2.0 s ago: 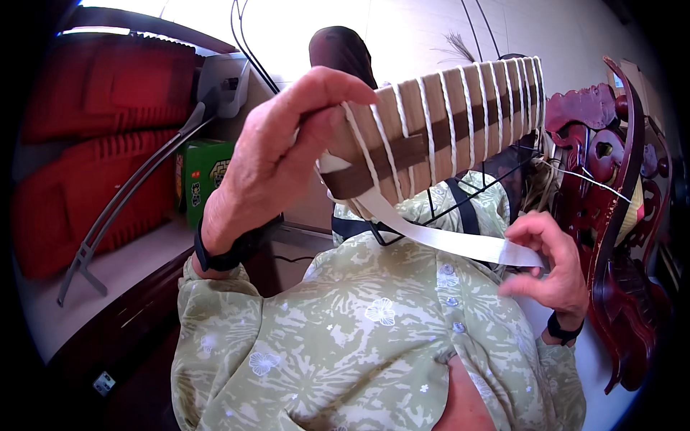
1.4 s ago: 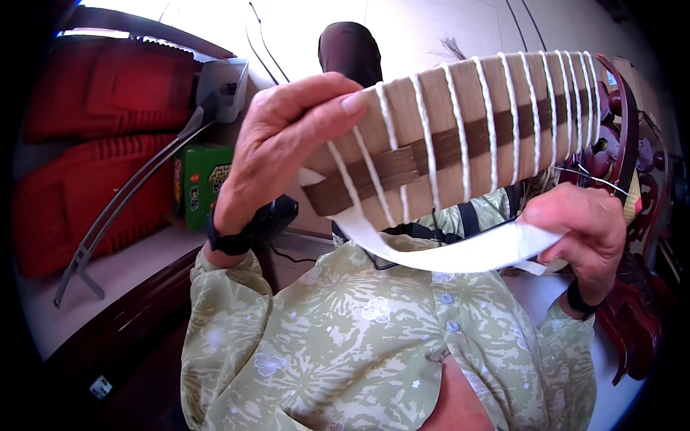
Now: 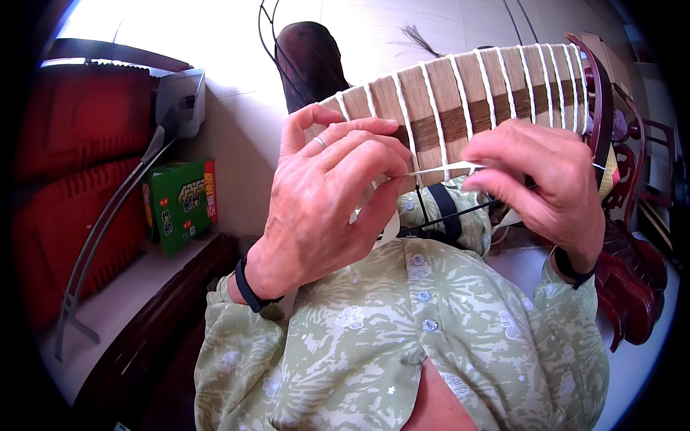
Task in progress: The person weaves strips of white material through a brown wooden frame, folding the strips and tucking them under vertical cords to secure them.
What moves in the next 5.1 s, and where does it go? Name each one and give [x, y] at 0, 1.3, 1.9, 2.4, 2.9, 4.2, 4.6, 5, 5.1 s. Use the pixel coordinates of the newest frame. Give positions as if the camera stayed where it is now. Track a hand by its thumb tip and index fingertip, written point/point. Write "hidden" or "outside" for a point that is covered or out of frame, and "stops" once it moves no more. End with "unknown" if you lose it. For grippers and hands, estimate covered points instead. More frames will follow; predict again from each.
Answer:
woven brown basket on wire frame: [458, 121] [479, 121] stops
white weaving strip: [447, 168] [471, 184] [471, 180] [455, 226] [434, 258] [389, 267] [400, 259] [400, 274] [401, 275]
left hand: [382, 177]/[392, 177] [427, 213]/[442, 192] [475, 167]/[472, 161] [410, 246]/[447, 227] [416, 268]/[396, 260] [378, 327]/[374, 291] [400, 300]/[384, 292] [417, 300]/[400, 310] [421, 298]/[402, 307]
right hand: [478, 183]/[480, 159] [502, 150]/[502, 135] [453, 210]/[487, 138] [425, 290]/[455, 180] [418, 295]/[429, 252] [463, 243]/[467, 227] [519, 166]/[527, 136] [401, 269]/[406, 242] [403, 260]/[403, 240]

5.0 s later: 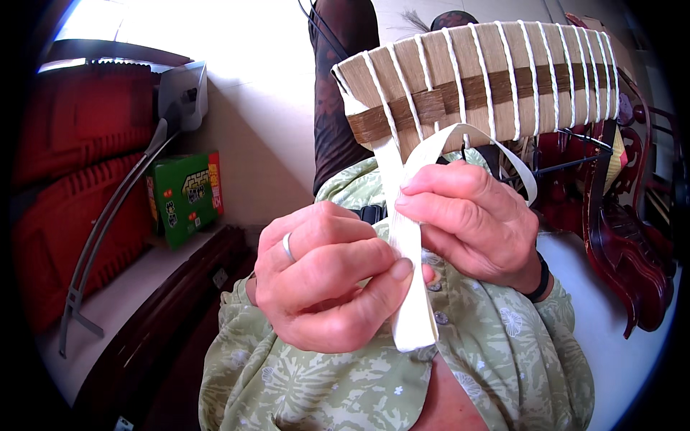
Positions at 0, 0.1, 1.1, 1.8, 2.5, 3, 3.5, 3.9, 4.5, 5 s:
woven brown basket on wire frame: [480, 88] [480, 88] [480, 88] [480, 88] [480, 88] [480, 88] [480, 88] [480, 95] [478, 106] [482, 103]
white weaving strip: [406, 237] [407, 238] [374, 239] [436, 259] [446, 179] [435, 174] [434, 172] [435, 171] [415, 186] [417, 189]
left hand: [427, 267]/[407, 272] [430, 264]/[410, 269] [398, 272]/[398, 227] [426, 267]/[433, 251] [367, 131]/[369, 119] [423, 126]/[411, 124] [424, 118]/[416, 129] [375, 111]/[379, 101] [382, 129]/[381, 114] [390, 120]/[387, 110]
right hand: [408, 236]/[411, 202] [409, 227]/[408, 201] [408, 218]/[401, 191] [456, 255]/[435, 198] [454, 141]/[459, 138] [435, 136]/[442, 135] [437, 185]/[431, 169] [440, 174]/[447, 182] [423, 189]/[439, 207] [429, 182]/[439, 199]

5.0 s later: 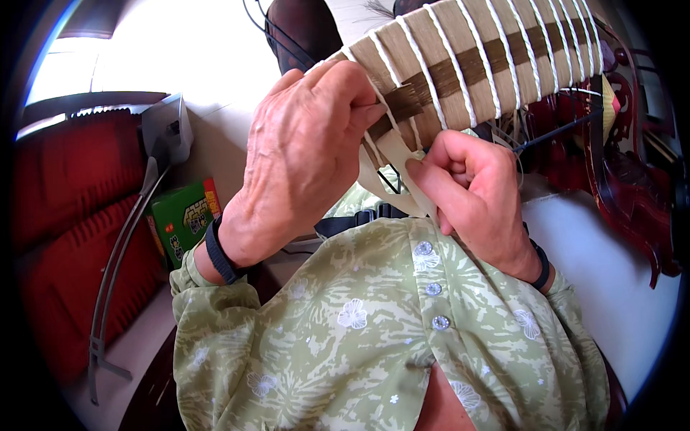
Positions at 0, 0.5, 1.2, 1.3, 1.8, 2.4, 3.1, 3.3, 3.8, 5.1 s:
woven brown basket on wire frame: [458, 73] [458, 77] [456, 77] [457, 79] [454, 80] [460, 82] [448, 66] [453, 74] [441, 83] [447, 75]
white weaving strip: [408, 178] [407, 175] [396, 166] [395, 167] [375, 164] [381, 161] [401, 165] [399, 157] [374, 137] [369, 137]
left hand: [363, 111]/[356, 101] [372, 140]/[356, 110] [362, 126]/[350, 110] [364, 129]/[351, 112] [342, 108]/[349, 99] [338, 112]/[333, 102] [342, 106]/[342, 94] [332, 94]/[335, 84] [328, 23]/[318, 18] [337, 35]/[328, 34]
right hand: [418, 168]/[432, 184] [414, 164]/[429, 175] [411, 166]/[419, 163] [414, 178]/[422, 171] [408, 155]/[416, 157] [395, 155]/[411, 152] [455, 64]/[453, 49] [420, 45]/[411, 28] [420, 54]/[406, 20] [406, 49]/[388, 11]

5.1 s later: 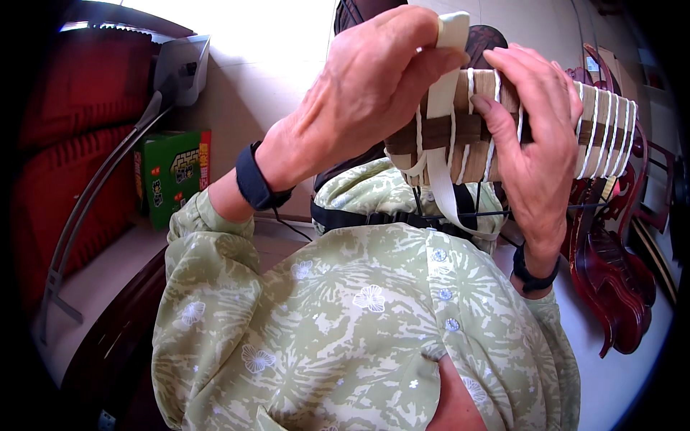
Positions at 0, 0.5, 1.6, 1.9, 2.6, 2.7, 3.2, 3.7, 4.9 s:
woven brown basket on wire frame: [501, 127] [513, 126] [510, 120] [509, 121] [509, 122] [510, 124] [508, 120] [507, 121] [521, 79]
white weaving strip: [438, 167] [474, 69] [441, 97] [438, 97] [440, 90] [440, 90] [445, 85] [444, 152] [444, 152]
left hand: [443, 58]/[437, 53] [477, 98]/[457, 78] [435, 33]/[426, 36] [439, 35]/[430, 50] [444, 40]/[420, 39] [454, 37]/[426, 34] [460, 36]/[435, 39] [406, 82]/[403, 87] outside
right hand: [489, 98]/[494, 60] [422, 180]/[431, 168] [448, 174]/[452, 156] [443, 173]/[436, 154] [437, 166]/[446, 146] [436, 166]/[447, 146] [440, 160]/[450, 143] [501, 151]/[509, 134] [597, 181]/[599, 144]

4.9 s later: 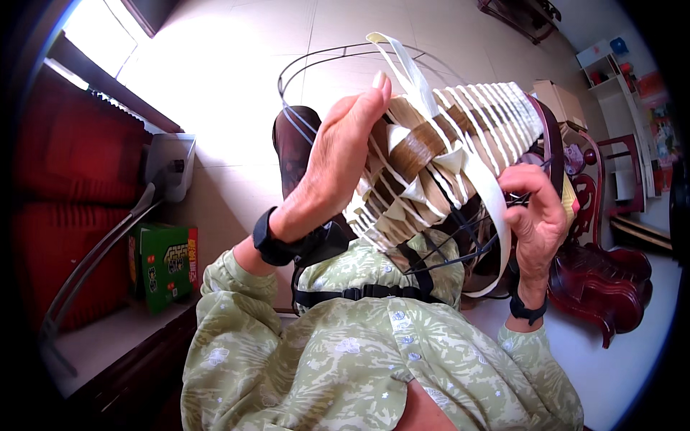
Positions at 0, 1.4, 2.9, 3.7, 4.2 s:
woven brown basket on wire frame: [437, 162] [403, 138] [381, 104] [403, 103] [416, 102]
white weaving strip: [480, 178] [441, 166] [446, 92] [450, 141] [468, 163]
left hand: [381, 81]/[393, 106] [374, 135]/[385, 135] [367, 78]/[376, 49] [437, 45]/[419, 57] [457, 66]/[442, 69]
right hand: [499, 216]/[505, 186] [473, 194]/[479, 193] [459, 55]/[449, 55] [518, 139]/[513, 127] [478, 176]/[483, 155]

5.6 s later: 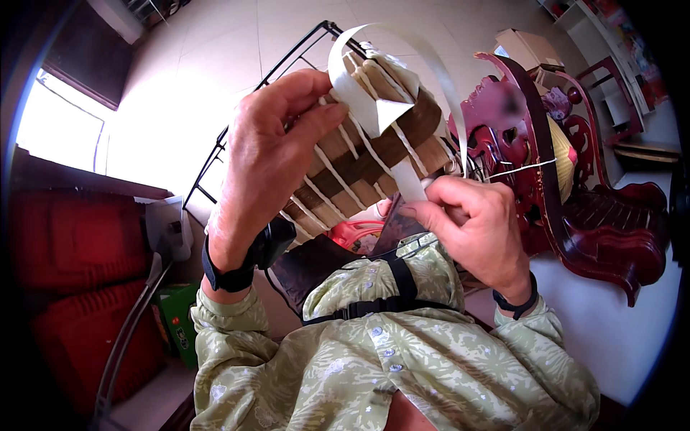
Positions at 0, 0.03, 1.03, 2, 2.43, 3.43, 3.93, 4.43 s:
woven brown basket on wire frame: [345, 156] [345, 156] [319, 150] [320, 148] [317, 148] [316, 145] [318, 141] [308, 144]
white weaving strip: [410, 183] [408, 181] [423, 188] [416, 206] [410, 218] [416, 212] [422, 207] [441, 194]
left hand: [335, 112]/[338, 94] [333, 111]/[336, 93] [312, 100]/[311, 82] [307, 102]/[315, 96] [349, 158]/[342, 128] [357, 152]/[340, 129] [355, 145]/[338, 125] [358, 153]/[337, 131]
right hand: [411, 210]/[426, 205] [410, 212]/[424, 207] [462, 273]/[467, 277] [421, 223]/[421, 244] [392, 209]/[386, 212] [397, 233]/[388, 222] [411, 249]/[402, 225] [454, 267]/[447, 246]

